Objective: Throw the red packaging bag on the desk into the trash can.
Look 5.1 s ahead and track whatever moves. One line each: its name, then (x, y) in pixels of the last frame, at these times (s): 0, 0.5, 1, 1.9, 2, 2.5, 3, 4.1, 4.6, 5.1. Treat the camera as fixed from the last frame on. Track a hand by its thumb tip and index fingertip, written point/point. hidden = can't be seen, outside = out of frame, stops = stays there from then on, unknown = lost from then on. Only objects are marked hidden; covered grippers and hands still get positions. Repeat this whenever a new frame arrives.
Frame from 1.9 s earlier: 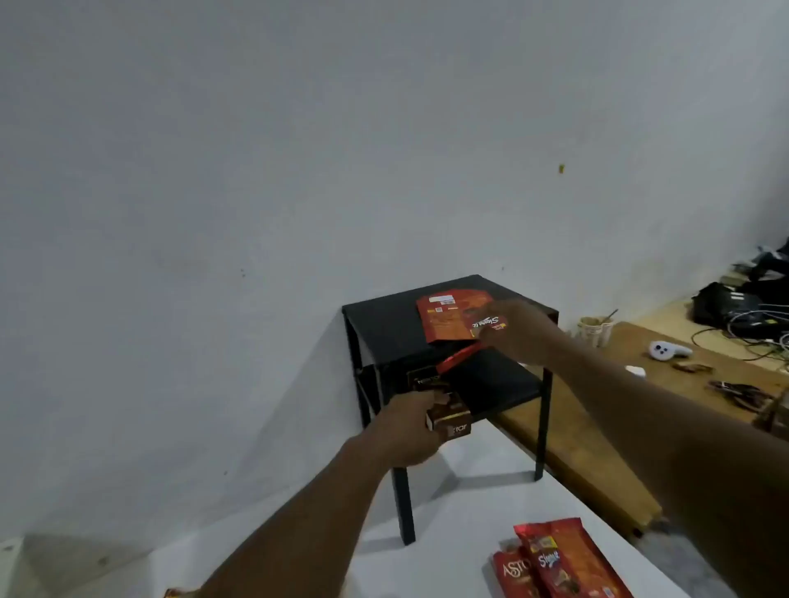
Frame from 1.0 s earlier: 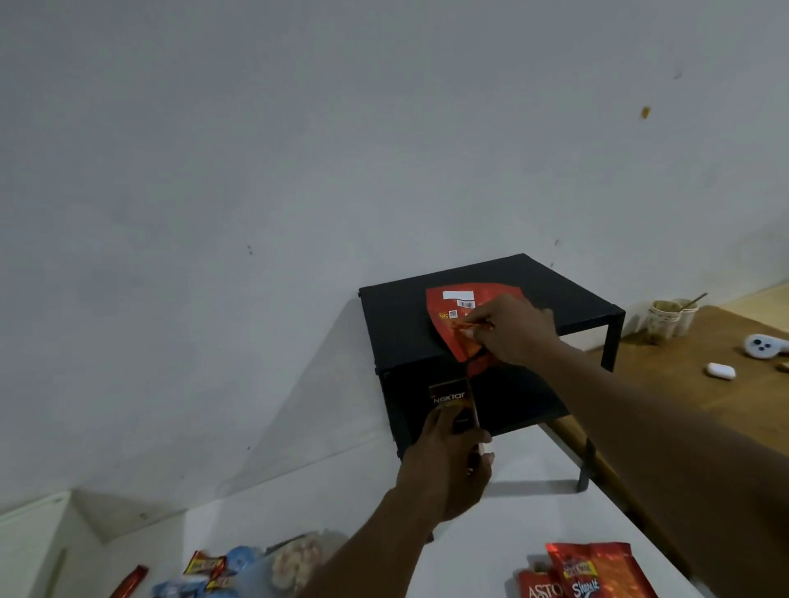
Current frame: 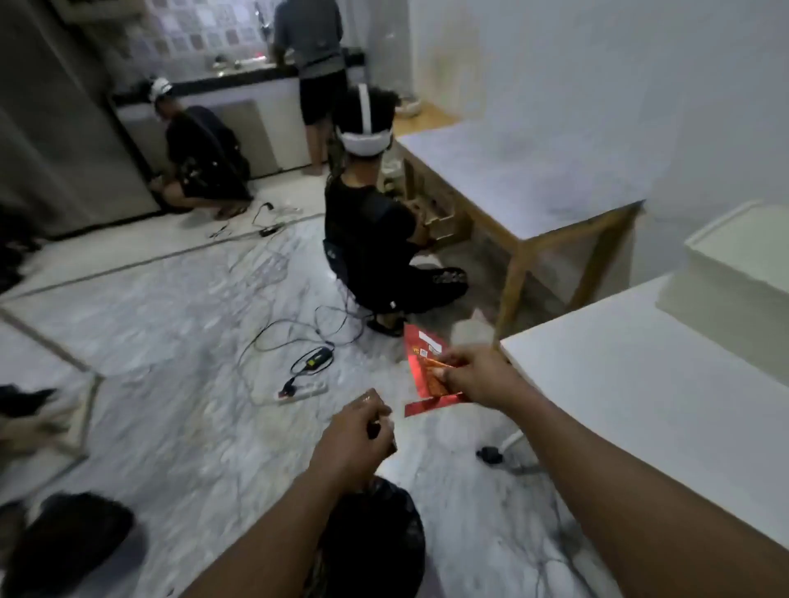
red snack pouch with white label: (432, 369) (369, 545) (394, 530) (394, 530) (394, 530) (394, 530) (394, 530) (394, 530) hidden hidden
brown Nextar snack box: (374, 419) (348, 559) hidden hidden hidden hidden hidden hidden hidden hidden
red Astor box: hidden hidden hidden hidden hidden hidden hidden (321, 542) (353, 532) (378, 593)
red snack pouch with yellow logo: hidden hidden hidden hidden hidden hidden hidden (379, 563) (375, 529) (405, 587)
left hand: (391, 423)/(394, 419) (349, 544)/(349, 536) (402, 499)/(403, 486) unknown
right hand: (439, 379)/(436, 372) (373, 535)/(369, 538) (427, 506)/(425, 509) unknown

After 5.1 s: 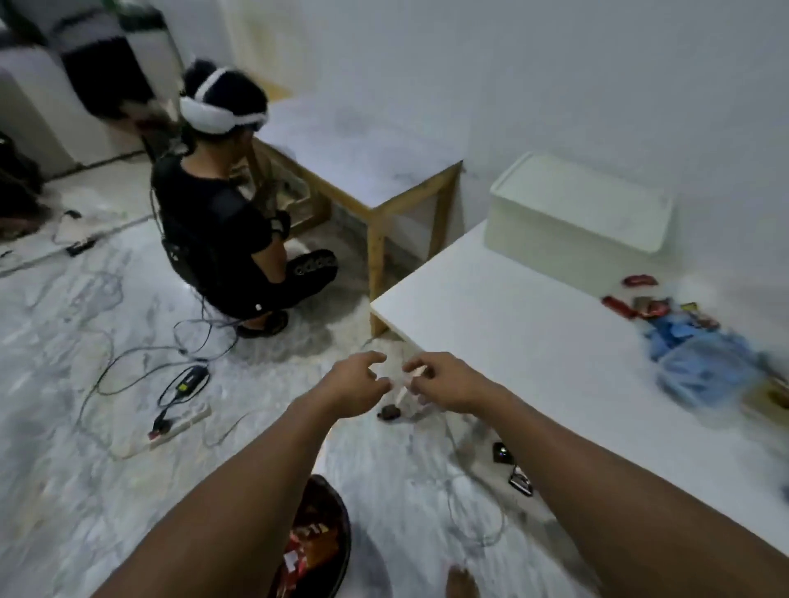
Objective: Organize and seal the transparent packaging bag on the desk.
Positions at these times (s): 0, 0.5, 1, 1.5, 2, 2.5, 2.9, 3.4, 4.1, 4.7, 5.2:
clear bag of pink snacks: outside outside outside outside (783, 394) (778, 366) outside (765, 248) (773, 237) (755, 224) (767, 232)
left hand: (395, 381)/(386, 356) (643, 298)/(627, 280) (699, 341)/(692, 337) outside (751, 355)/(777, 355) outside outside outside outside outside outside
right hand: (405, 380)/(402, 371) (670, 299)/(665, 300) (743, 377)/(740, 372) outside (773, 393)/(770, 395) (784, 357)/outside outside outside outside outside outside

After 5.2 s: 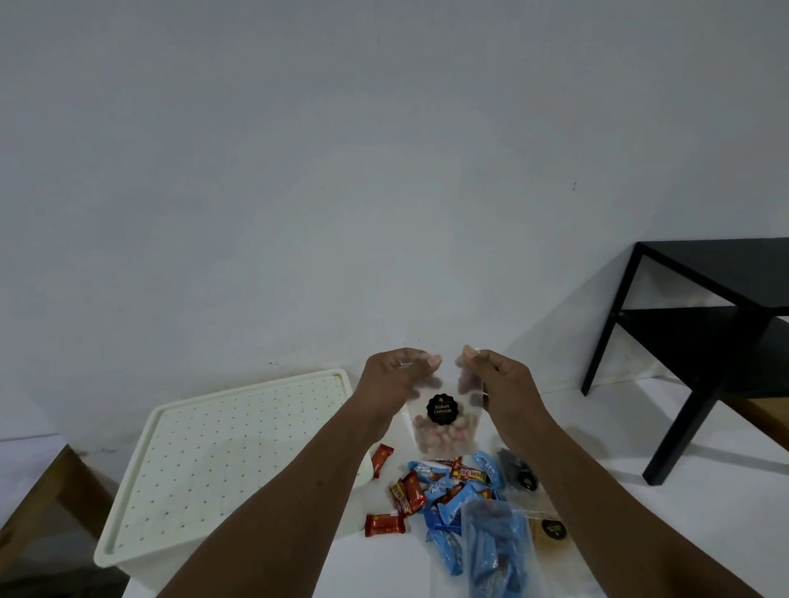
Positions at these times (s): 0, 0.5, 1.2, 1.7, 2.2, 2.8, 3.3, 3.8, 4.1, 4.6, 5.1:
clear bag of pink snacks: (443, 411) (442, 408) (438, 419) (453, 419) (445, 422) (453, 404) (455, 400) (435, 396) (441, 393) stops
clear bag of dark snacks: (521, 475) (521, 475) (521, 475) (521, 475) (521, 475) (521, 475) (521, 475) (521, 475) (521, 475) (524, 473) (497, 439)
left hand: (439, 358)/(435, 366) (429, 356)/(420, 368) (440, 364)/(431, 376) (439, 378)/(444, 394) (434, 382)/(440, 400) (436, 397)/(449, 385) (434, 399)/(442, 390) (424, 410)/(421, 397) (449, 426)/(445, 418) (520, 485)/(525, 478) (497, 418)/(511, 411)
right hand: (463, 352)/(454, 370) (445, 352)/(451, 371) (459, 359)/(454, 373) (459, 364)/(454, 373) (453, 376)/(445, 364) (471, 352)/(470, 352) (470, 391)/(463, 387) (445, 399)/(439, 391) (486, 413)/(483, 409) (545, 479)/(544, 475) (522, 410)/(516, 388)

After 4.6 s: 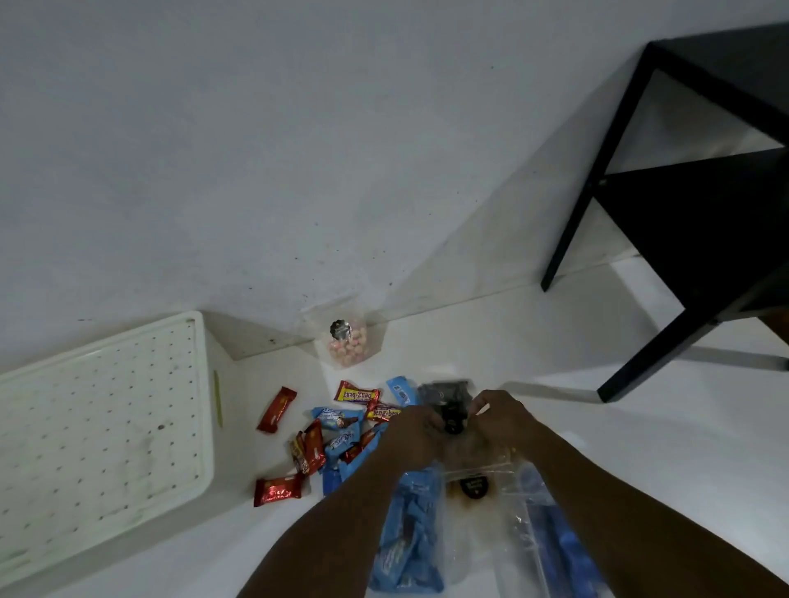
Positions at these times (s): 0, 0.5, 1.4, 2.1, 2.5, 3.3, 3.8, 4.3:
clear bag of dark snacks: (449, 411) (390, 407) (186, 429) (197, 454) (204, 469) (197, 514) (203, 486) (209, 537)
left hand: (435, 437)/(445, 424) (378, 390)/(401, 376) (108, 378)/(132, 374) (101, 360)/(79, 382) (94, 376)/(100, 402) (132, 404)/(153, 406) (133, 395)/(173, 394) (147, 468)/(175, 477)
right hand: (470, 423)/(469, 418) (420, 371)/(420, 332) (184, 344)/(200, 371) (208, 332)/(205, 380) (166, 351)/(171, 397) (175, 370)/(191, 399) (225, 380)/(226, 396) (177, 430)/(194, 417)

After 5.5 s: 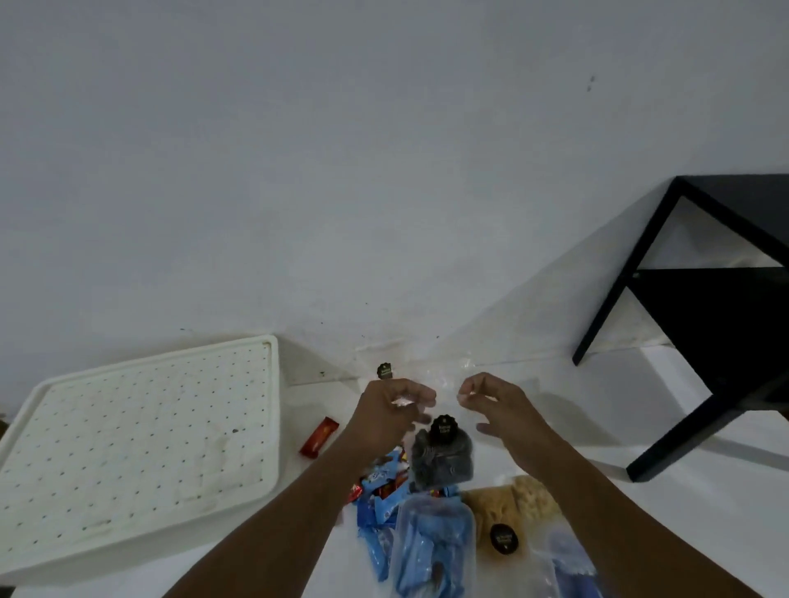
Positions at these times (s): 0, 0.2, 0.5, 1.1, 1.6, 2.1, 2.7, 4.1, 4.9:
clear bag of dark snacks: (443, 435) (442, 388) (437, 375) (444, 386) stops
clear bag of golden stick snacks: (499, 531) (499, 531) (499, 531) (499, 531) (499, 531) (526, 556) (488, 478) (438, 451) (461, 479)
left hand: (420, 406)/(430, 400) (419, 374)/(433, 362) (412, 371)/(420, 356) (498, 530)/(491, 520) outside/(495, 568) (524, 569)/(518, 504) (500, 423)/(487, 424) (420, 397)/(423, 408) (456, 444)/(450, 447)
right hand: (459, 398)/(462, 396) (458, 375)/(449, 370) (446, 365)/(440, 359) (529, 541)/(540, 546) outside/(551, 575) (556, 537)/(540, 514) (556, 402)/(551, 420) (446, 404)/(454, 421) (504, 410)/(490, 432)

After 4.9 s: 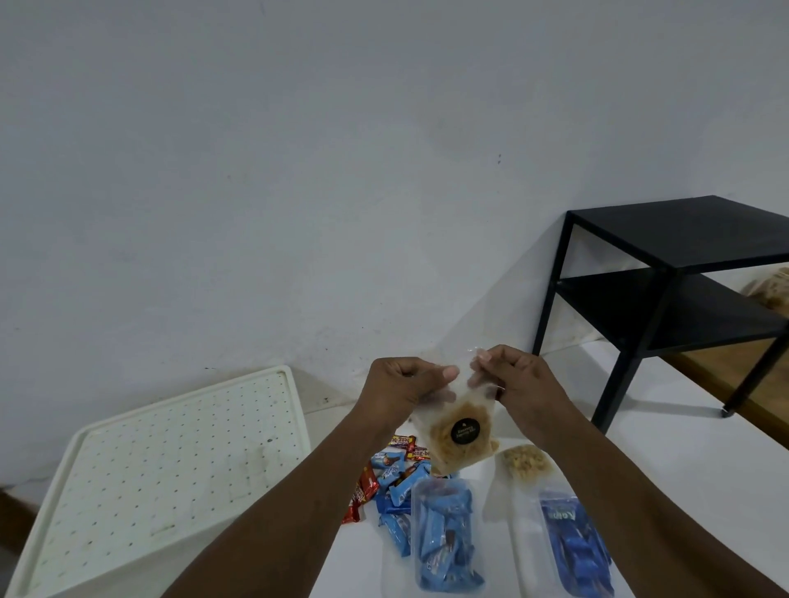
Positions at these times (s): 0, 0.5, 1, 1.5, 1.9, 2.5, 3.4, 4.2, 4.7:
clear bag of golden stick snacks: (460, 425) (471, 419) (478, 428) (478, 413) (463, 401) (455, 402) (455, 402) (455, 402) hidden
clear bag of pale yellow snacks: (526, 465) (526, 465) (526, 465) (526, 465) (526, 465) (526, 465) (465, 357) (415, 393) (405, 399)
left hand: (454, 371)/(451, 381) (446, 378)/(450, 398) (470, 369)/(480, 386) (477, 392)/(490, 382) (450, 362)/(457, 352) (487, 414)/(486, 410) (455, 312)/(454, 346) (397, 345)/(399, 349) (382, 347)/(384, 357)
right hand: (479, 352)/(473, 368) (475, 351)/(473, 371) (489, 358)/(481, 344) (501, 347)/(500, 345) (479, 361)/(475, 360) (513, 406)/(513, 408) (493, 329)/(491, 332) (437, 340)/(431, 355) (414, 344)/(412, 351)

